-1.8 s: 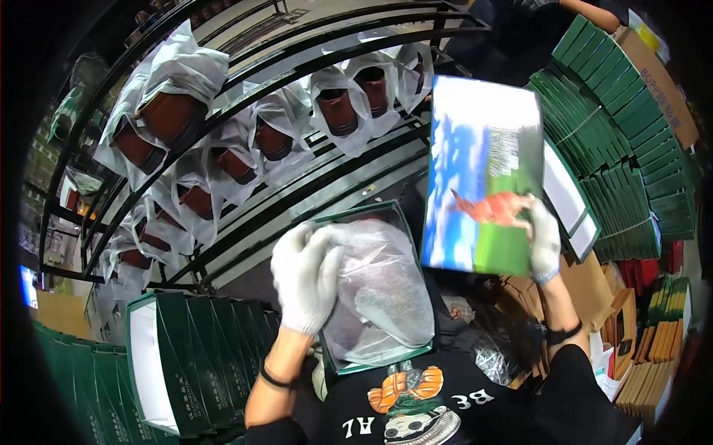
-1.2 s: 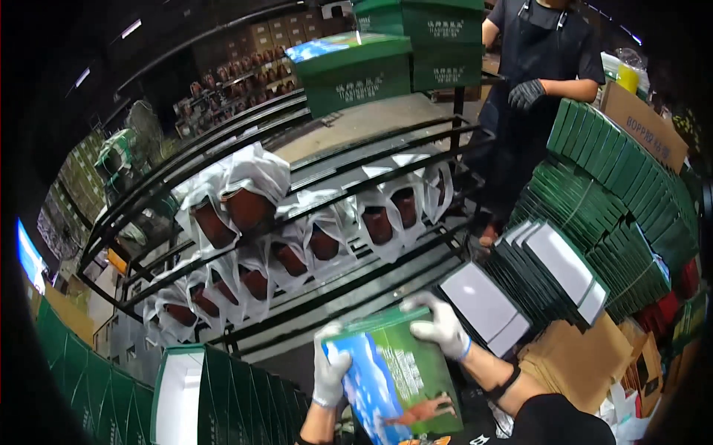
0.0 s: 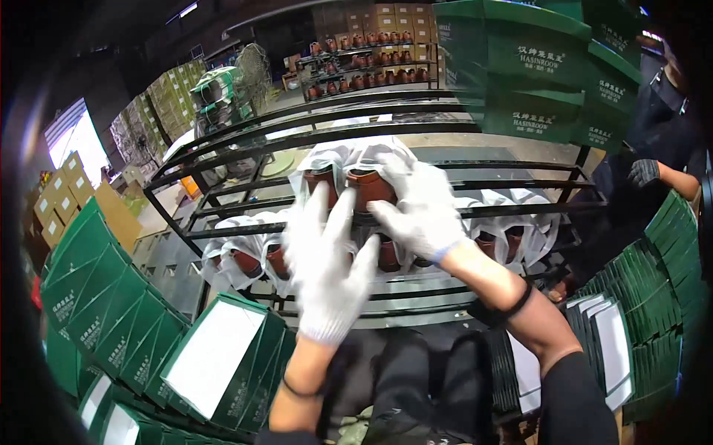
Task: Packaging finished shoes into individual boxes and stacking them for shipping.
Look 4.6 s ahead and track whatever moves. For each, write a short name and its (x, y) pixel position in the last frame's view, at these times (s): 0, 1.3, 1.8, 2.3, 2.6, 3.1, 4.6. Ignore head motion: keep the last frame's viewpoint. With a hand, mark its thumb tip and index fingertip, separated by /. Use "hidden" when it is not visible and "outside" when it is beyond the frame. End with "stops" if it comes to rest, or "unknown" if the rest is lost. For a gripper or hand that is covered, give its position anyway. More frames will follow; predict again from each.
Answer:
green shoebox: (219, 356) (451, 410) (454, 386) (454, 386) (454, 386) (429, 398) hidden
brown shoe in white bag: (319, 181) (441, 409) (454, 391) (454, 391) (454, 391) hidden hidden
brown shoe in white bag: (373, 184) (488, 367) (465, 347) (458, 375) (460, 388) hidden hidden
kangaroo-print box lid: (524, 369) (524, 369) (530, 352) (548, 319) (551, 313) (455, 396) hidden
left hand: (365, 243)/(346, 191) (462, 351)/(457, 338) (498, 386)/(503, 380) (503, 334)/(502, 308) (505, 349)/(500, 341) (431, 410)/(428, 384) outside
right hand: (377, 205)/(388, 160) (466, 383)/(459, 373) (517, 367)/(521, 366) (563, 341)/(560, 345) (574, 335)/(562, 335) (496, 417)/(500, 398) unknown

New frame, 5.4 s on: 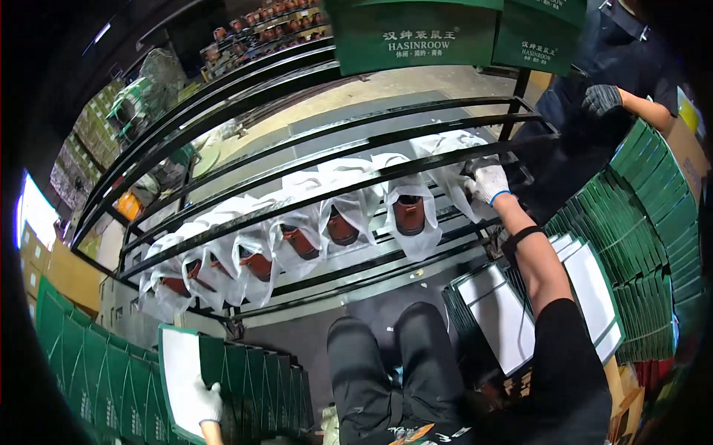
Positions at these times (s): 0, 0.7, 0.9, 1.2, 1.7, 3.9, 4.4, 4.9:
green shoebox: (184, 380) (391, 422) (380, 403) (408, 394) (412, 390) hidden hidden hidden
brown shoe in white bag: (455, 178) (395, 413) (373, 425) (396, 416) (396, 416) hidden hidden hidden
brown shoe in white bag: (479, 165) (450, 346) (454, 369) (422, 383) (427, 377) hidden hidden hidden
green shoebox: hidden (213, 400) (213, 400) (213, 400) (213, 400) (324, 377) (395, 409) (404, 386)
brown shoe in white bag: (343, 222) (343, 222) (343, 222) (343, 222) (343, 222) (427, 275) (380, 416) (389, 405)
brown shoe in white bag: (410, 211) (410, 211) (410, 211) (410, 211) (410, 211) (451, 252) (452, 378) (413, 385)
left hand: (218, 386)/(198, 372) (359, 370)/(358, 357) (353, 371)/(332, 357) (367, 368)/(353, 350) (417, 378)/(414, 352) (285, 426)/(293, 421) (376, 365)/(368, 352) (378, 373)/(378, 346)
right hand: (461, 180)/(474, 174) (445, 434)/(461, 403) (416, 422)/(423, 399) (387, 388)/(375, 376) (518, 352)/(523, 339) (465, 259)/(465, 248) (444, 411)/(451, 390) (453, 301)/(451, 293)

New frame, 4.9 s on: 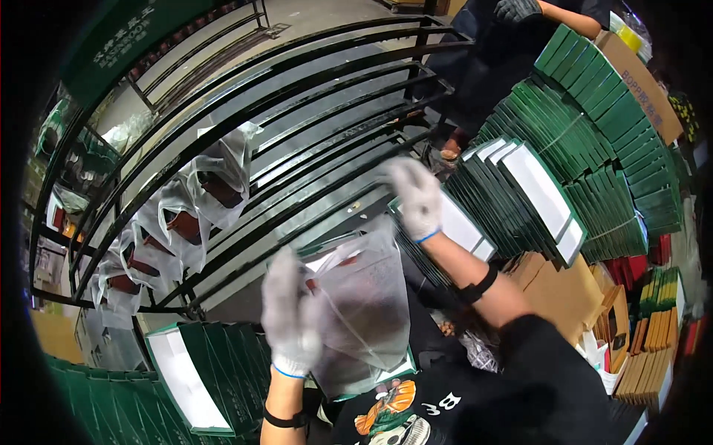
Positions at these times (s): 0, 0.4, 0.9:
green shoebox: (354, 311) (354, 311) (356, 343)
brown shoe in white bag: (362, 300) (378, 300) hidden
kangaroo-print box lid: (455, 228) (456, 199) (359, 334)
left hand: (316, 296)/(303, 258) (342, 295)/(332, 263) (318, 334)/(298, 302)
right hand: (385, 196)/(382, 189) (479, 221)/(477, 224) (375, 305)/(373, 248)

